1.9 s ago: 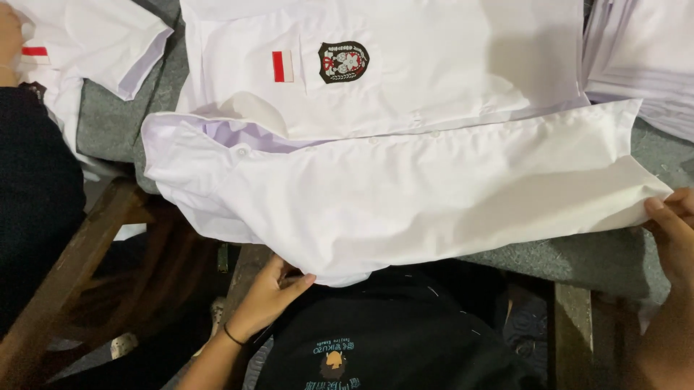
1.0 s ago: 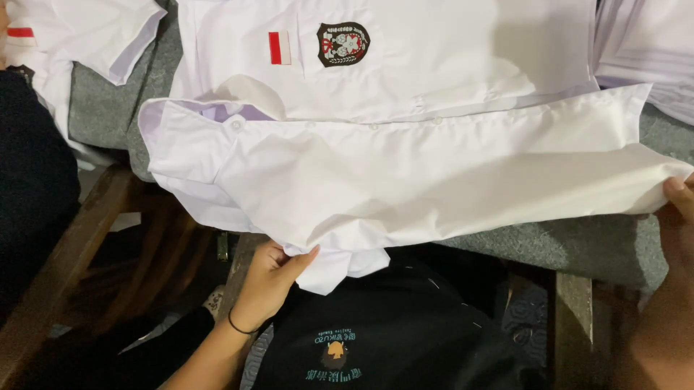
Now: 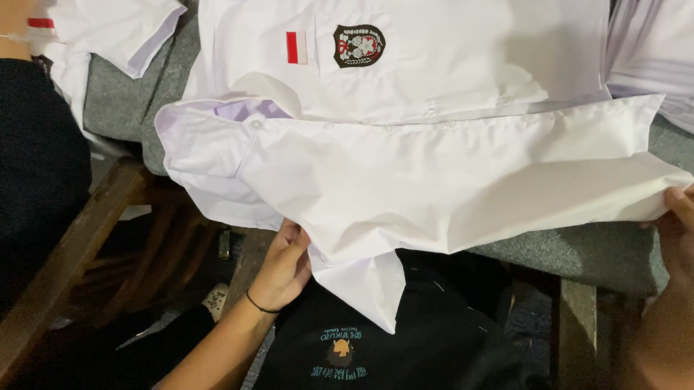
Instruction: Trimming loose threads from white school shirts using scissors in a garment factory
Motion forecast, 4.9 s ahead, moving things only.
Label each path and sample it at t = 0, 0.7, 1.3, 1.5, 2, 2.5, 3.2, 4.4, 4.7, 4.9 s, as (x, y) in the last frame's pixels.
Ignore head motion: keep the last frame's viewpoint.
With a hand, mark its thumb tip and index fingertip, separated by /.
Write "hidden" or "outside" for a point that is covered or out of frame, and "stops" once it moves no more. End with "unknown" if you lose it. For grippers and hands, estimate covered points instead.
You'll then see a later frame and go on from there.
left hand: (306, 230)/(312, 204) (280, 255)/(272, 212) (285, 251)/(259, 230) (301, 278)/(267, 233) (277, 259)/(262, 247) (259, 151)/(197, 111) (282, 168)/(268, 152) (389, 217)/(379, 152) stops
right hand: (667, 190)/(668, 201) (672, 192)/(675, 195) (629, 211)/(642, 200) (634, 211)/(660, 185) (644, 207)/(662, 175) (642, 161)/(638, 129) (636, 148)/(659, 115) (439, 201)/(443, 158) (619, 170)/(637, 134) (633, 158)/(665, 130)

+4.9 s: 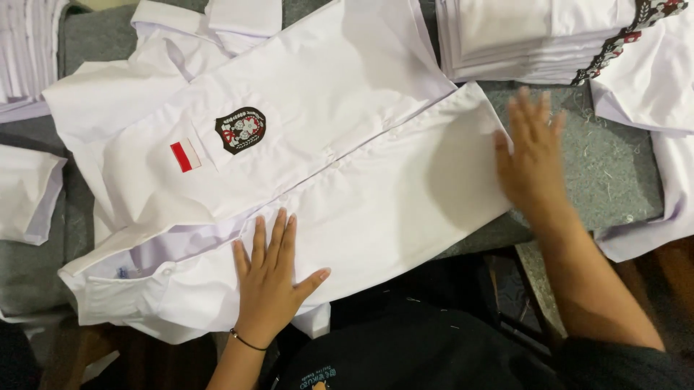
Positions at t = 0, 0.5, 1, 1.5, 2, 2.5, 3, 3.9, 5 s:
left hand: (327, 272)/(290, 219) (327, 272)/(292, 217) (326, 272)/(289, 219) (324, 245)/(287, 202) (434, 293)/(438, 257) (467, 348)/(488, 320) (473, 331)/(491, 290) (432, 303)/(420, 235) (359, 175)/(352, 140)
right hand: (498, 132)/(510, 101) (462, 156)/(466, 111) (426, 216)/(412, 175) (453, 200)/(438, 166) (420, 207)/(403, 178) (424, 199)/(407, 180) (428, 196)/(407, 178) (425, 199)/(408, 183) (385, 145)/(372, 114)

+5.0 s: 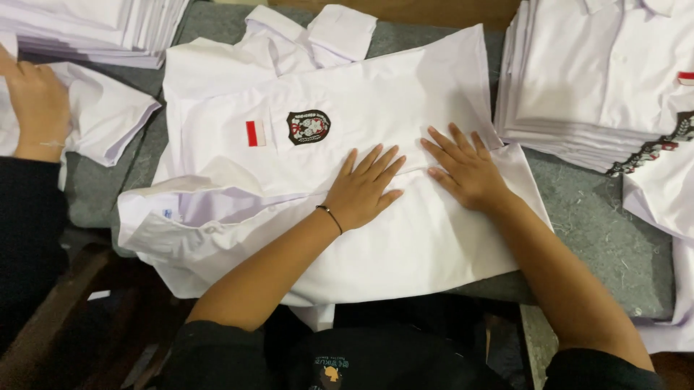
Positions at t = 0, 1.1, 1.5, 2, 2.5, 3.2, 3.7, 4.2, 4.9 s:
white school shirt with badge and flag patch: (358, 179) (349, 184) (348, 183) (341, 188) (331, 192) (323, 190) (321, 188) (321, 190) (329, 189)
left hand: (400, 191)/(402, 161) (221, 285)/(225, 271) (218, 279)/(210, 274) (165, 298)/(152, 291) (208, 234)/(197, 219) (195, 219)/(193, 211) (202, 212)/(202, 206) (203, 209)/(204, 203) (207, 209)/(211, 206)
right hand: (430, 173)/(424, 144) (511, 157)/(522, 153) (526, 146)/(530, 155) (507, 162)/(537, 152) (275, 202)/(266, 192) (199, 204)/(194, 199) (220, 187)/(222, 195) (205, 202)/(209, 201) (223, 193)/(227, 198)

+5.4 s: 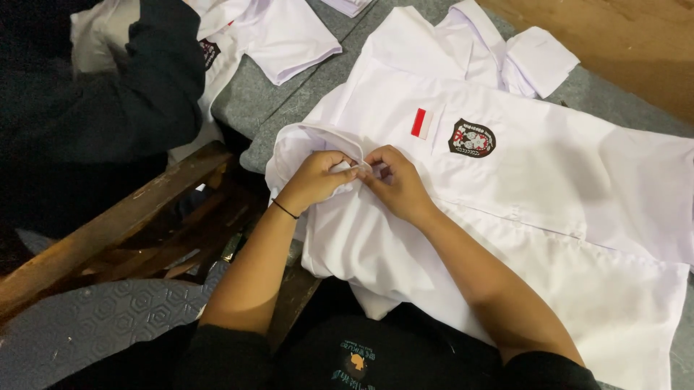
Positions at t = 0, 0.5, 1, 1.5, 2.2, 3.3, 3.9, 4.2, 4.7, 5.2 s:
left hand: (359, 171)/(360, 169) (361, 171)/(360, 164) (358, 172)/(349, 151) (351, 170)/(335, 155) (341, 173)/(356, 165) (339, 168)/(354, 166) (352, 199)/(352, 175) (409, 185)/(411, 190) (403, 188)/(407, 181) (411, 176)/(409, 177)
right hand: (360, 175)/(366, 167) (364, 174)/(364, 170) (365, 169)/(368, 168) (368, 167)/(371, 166) (366, 167)/(363, 173) (373, 168)/(371, 167) (403, 187)/(405, 179) (412, 199)/(418, 192) (417, 199)/(420, 196) (415, 194)/(421, 196)

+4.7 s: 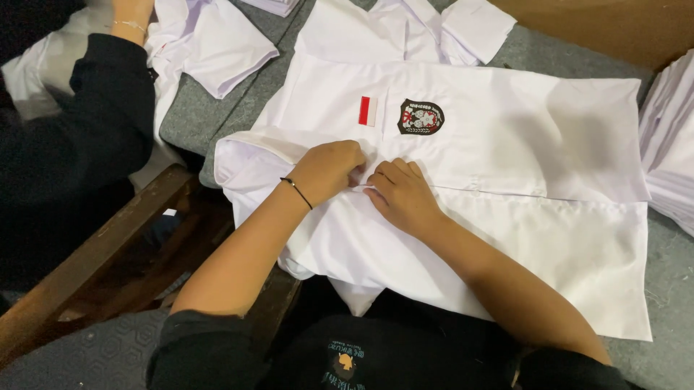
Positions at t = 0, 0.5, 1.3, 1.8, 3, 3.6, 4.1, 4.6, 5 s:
left hand: (355, 180)/(359, 172) (360, 166)/(360, 168) (364, 182)/(363, 172) (360, 174)/(363, 175) (365, 163)/(361, 174) (365, 160)/(363, 173) (357, 170)/(368, 159) (353, 168)/(374, 148) (352, 173)/(358, 164)
right hand: (371, 189)/(372, 185) (367, 184)/(374, 184) (370, 176)/(377, 180) (374, 176)/(378, 178) (372, 173)/(376, 178) (373, 173)/(374, 171) stops

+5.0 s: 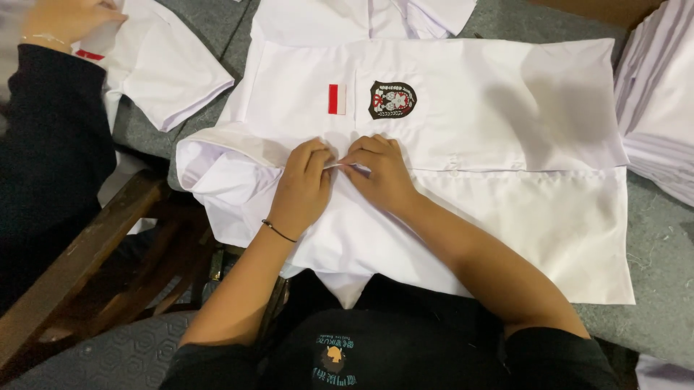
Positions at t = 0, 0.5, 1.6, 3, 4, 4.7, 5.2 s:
left hand: (326, 166)/(330, 156) (327, 163)/(334, 164) (312, 168)/(324, 166) (388, 171)/(393, 165) (384, 169)/(388, 161) (390, 153)/(388, 158) (392, 151)/(393, 156)
right hand: (343, 166)/(345, 166) (341, 157)/(343, 161) (391, 172)/(395, 168) (401, 173)/(405, 169) (401, 170)/(405, 167) (404, 168)/(408, 164) (406, 164)/(410, 163)

